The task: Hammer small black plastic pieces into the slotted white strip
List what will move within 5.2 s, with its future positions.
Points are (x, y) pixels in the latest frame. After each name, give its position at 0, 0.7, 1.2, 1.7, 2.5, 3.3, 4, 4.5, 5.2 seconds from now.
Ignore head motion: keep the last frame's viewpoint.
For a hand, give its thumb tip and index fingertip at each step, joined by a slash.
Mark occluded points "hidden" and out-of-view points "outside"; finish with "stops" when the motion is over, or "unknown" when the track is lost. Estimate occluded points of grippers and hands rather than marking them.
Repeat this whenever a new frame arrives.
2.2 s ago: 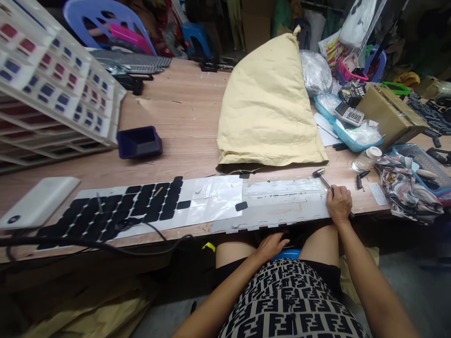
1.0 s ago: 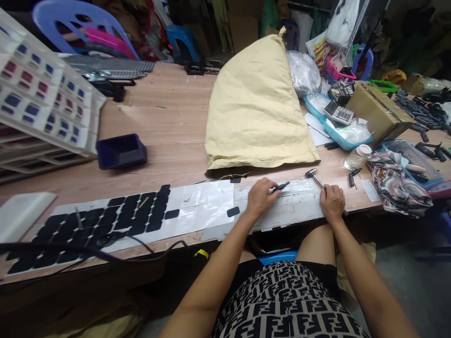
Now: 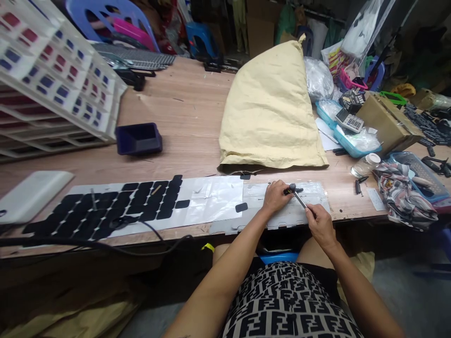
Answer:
small metal hammer: (300, 200) (322, 185) (323, 185) (322, 187) (319, 191) (306, 196) (326, 185) stops
black plastic piece: (293, 191) (301, 251) hidden hidden hidden hidden hidden hidden hidden
black plastic piece: hidden hidden hidden hidden (295, 189) (294, 189) (290, 244) hidden hidden
left hand: (293, 193)/(292, 191) (299, 251)/(302, 247) (289, 219)/(290, 222) (246, 164)/(242, 163) (292, 192)/(292, 189) (293, 192)/(294, 188) (290, 247)/(293, 241) (275, 172)/(277, 172) (273, 156)/(274, 153)
right hand: (308, 209)/(304, 207) (327, 194)/(328, 191) (328, 194)/(328, 191) (328, 195)/(328, 192) (325, 200)/(321, 197) (313, 204)/(310, 201) (330, 194)/(331, 191) stops

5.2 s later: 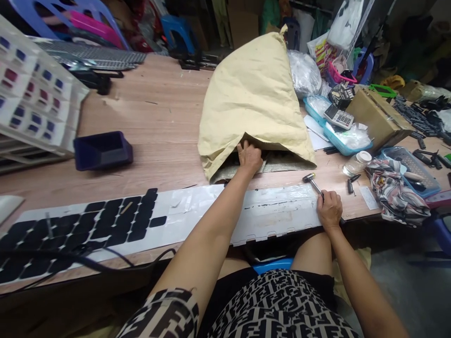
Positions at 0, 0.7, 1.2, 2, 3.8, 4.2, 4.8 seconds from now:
small metal hammer: (316, 187) (315, 188) (302, 198) (297, 198) (314, 187) stops
left hand: (260, 159)/(261, 156) (285, 198)/(287, 192) (283, 196)/(285, 191) (283, 196)/(284, 185) (225, 164)/(225, 158) (232, 179)/(232, 170) (276, 197)/(277, 192)
right hand: (321, 196)/(321, 194) (322, 197)/(321, 193) (309, 207)/(305, 204) (304, 206)/(300, 203) (320, 197)/(320, 193) stops

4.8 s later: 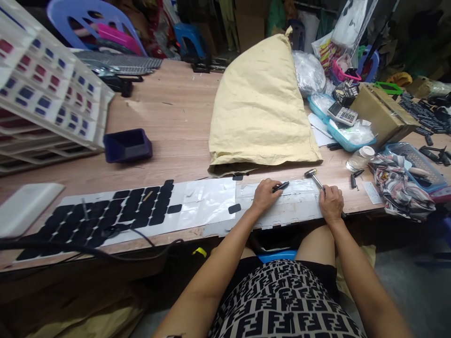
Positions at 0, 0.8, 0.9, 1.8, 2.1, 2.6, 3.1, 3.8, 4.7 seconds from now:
small metal hammer: (317, 182) (296, 195) (294, 196) (319, 180) (319, 182) (318, 181) (318, 181) (302, 191) (311, 183)
black plastic piece: (280, 187) (281, 188) (282, 187) (294, 248) hidden hidden hidden hidden hidden
left hand: (280, 190)/(282, 185) (282, 191)/(284, 186) (282, 191)/(283, 185) (288, 249)/(295, 243) (286, 245)/(292, 243) (238, 164)/(235, 163) (269, 189)/(269, 186) (281, 191)/(283, 186) (282, 190)/(285, 185)
right hand: (323, 191)/(322, 188) (302, 204)/(299, 201) (301, 205)/(297, 202) (324, 189)/(325, 186) (324, 189)/(325, 187) (324, 190)/(325, 187) (324, 190)/(324, 187) (310, 199)/(306, 196) (316, 191)/(315, 189)

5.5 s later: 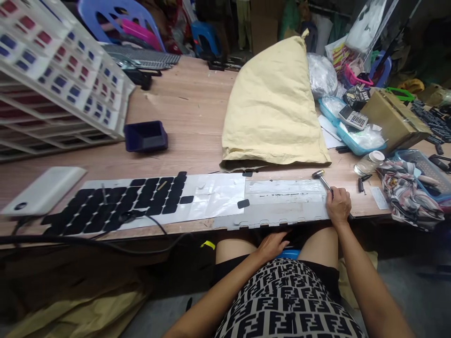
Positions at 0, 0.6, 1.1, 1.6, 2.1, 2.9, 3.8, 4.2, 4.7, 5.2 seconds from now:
small metal hammer: (325, 182) (325, 183) (325, 183) (319, 188) (308, 194) (326, 182) (327, 183) (327, 182) (327, 183) (309, 193)
black plastic piece: hidden hidden (278, 184) (292, 187) (292, 187) (299, 232) hidden hidden hidden hidden
black plastic piece: hidden hidden hidden hidden hidden hidden hidden hidden (280, 180) (288, 189)
left hand: (287, 243)/(292, 233) (247, 159)/(242, 158) (277, 186)/(275, 185) (291, 190)/(292, 187) (292, 189)/(293, 186) (296, 236)/(299, 230) (245, 157)/(246, 154) (256, 149)/(251, 152) (278, 183)/(277, 181) (288, 192)/(288, 189)
right hand: (330, 192)/(331, 189) (330, 192)/(330, 190) (330, 193)/(330, 190) (325, 197)/(322, 195) (313, 203)/(309, 200) (332, 192)/(332, 189) (332, 191)/(333, 189) (332, 192)/(333, 189) (332, 192)/(332, 189) (314, 201)/(311, 199)

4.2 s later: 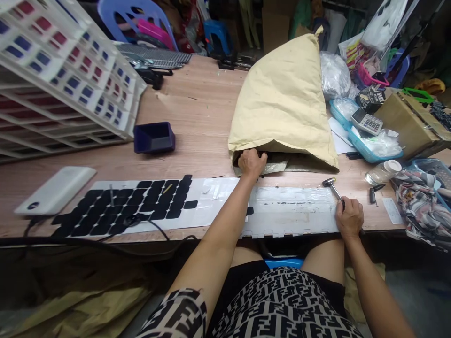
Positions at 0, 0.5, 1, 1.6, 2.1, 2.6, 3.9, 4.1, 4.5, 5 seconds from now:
small metal hammer: (335, 192) (335, 192) (317, 204) (306, 209) (336, 195) (335, 196) (334, 196) (334, 196) (336, 198) (309, 206)
black plastic piece: hidden (286, 187) (295, 197) (295, 196) (299, 250) hidden hidden hidden hidden hidden
black plastic piece: hidden hidden hidden hidden hidden hidden hidden (285, 157) (297, 197) (294, 197)
left hand: (263, 154)/(258, 156) (285, 190)/(283, 188) (294, 200)/(294, 196) (295, 200)/(295, 196) (297, 254)/(300, 250) (293, 263)/(298, 252) (278, 153)/(280, 152) (285, 159)/(285, 159) (297, 202)/(300, 195) (292, 200)/(295, 183)
right hand: (341, 202)/(341, 199) (341, 202)/(341, 199) (323, 213)/(319, 210) (313, 218)/(309, 215) (341, 205)/(342, 202) (341, 205)/(342, 202) (340, 206)/(341, 203) (340, 207)/(340, 203) (340, 208)/(338, 205) (316, 216)/(311, 213)

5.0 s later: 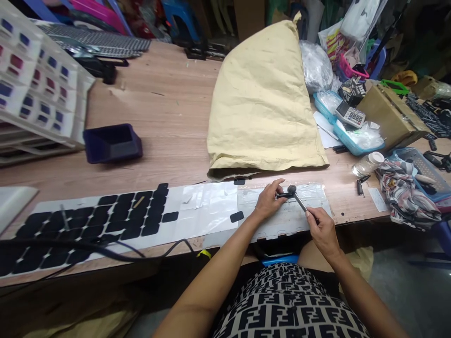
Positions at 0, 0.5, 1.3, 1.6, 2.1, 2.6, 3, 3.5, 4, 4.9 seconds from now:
small metal hammer: (301, 204) (296, 205) (325, 189) (325, 189) (324, 189) (326, 189) (325, 189) (306, 201) (296, 203) (327, 189)
left hand: (284, 198)/(285, 181) (284, 198)/(283, 177) (282, 252)/(287, 240) (274, 205)/(278, 206) (247, 155)/(241, 151) (256, 163)/(250, 165) (282, 197)/(280, 195) (284, 197)/(284, 193) (285, 196)/(285, 193) (284, 255)/(286, 241)
right hand: (308, 213)/(303, 210) (303, 213)/(299, 212) (331, 198)/(331, 194) (331, 198)/(331, 194) (331, 198)/(331, 195) (331, 198)/(331, 195) (331, 199)/(330, 195) (312, 211)/(308, 208) (303, 212)/(299, 210) (333, 197)/(333, 194)

